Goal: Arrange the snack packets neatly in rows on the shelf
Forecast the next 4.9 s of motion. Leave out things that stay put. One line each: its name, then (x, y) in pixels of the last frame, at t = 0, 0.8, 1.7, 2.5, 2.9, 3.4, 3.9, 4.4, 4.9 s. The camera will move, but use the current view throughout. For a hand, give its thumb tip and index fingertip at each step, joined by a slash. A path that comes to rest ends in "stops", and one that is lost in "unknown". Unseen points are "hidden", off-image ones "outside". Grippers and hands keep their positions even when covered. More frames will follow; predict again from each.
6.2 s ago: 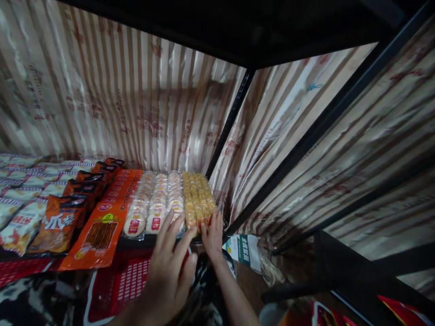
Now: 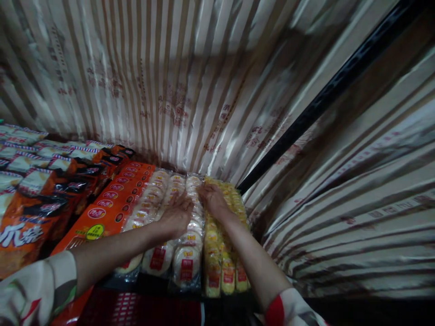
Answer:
left hand: (191, 220)/(194, 206) (190, 218)/(193, 205) (183, 200)/(187, 195) (186, 195)/(188, 199) (186, 195)/(188, 199) (185, 201)/(186, 199) (185, 226)/(187, 222) (182, 224)/(186, 220) (183, 213)/(185, 214)
right hand: (201, 196)/(198, 198) (200, 192)/(198, 194) (203, 200)/(201, 203) (202, 200)/(199, 201) (197, 209)/(197, 210) (199, 205)/(198, 208) (199, 210)/(197, 208) (199, 220)/(199, 220) (200, 214)/(200, 214)

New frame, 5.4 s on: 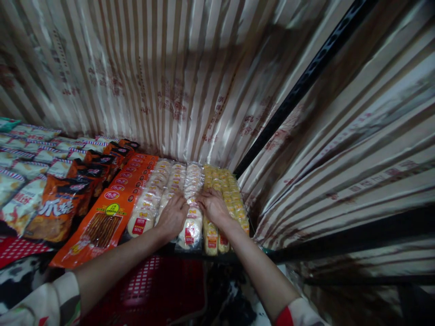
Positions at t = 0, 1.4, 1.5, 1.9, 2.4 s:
left hand: (186, 211)/(189, 209) (181, 260)/(190, 248) (180, 249)/(189, 240) (179, 203)/(182, 202) (182, 199)/(184, 200)
right hand: (197, 203)/(196, 204) (187, 263)/(186, 242) (188, 262)/(186, 242) (190, 259)/(186, 243) (190, 257)/(186, 241)

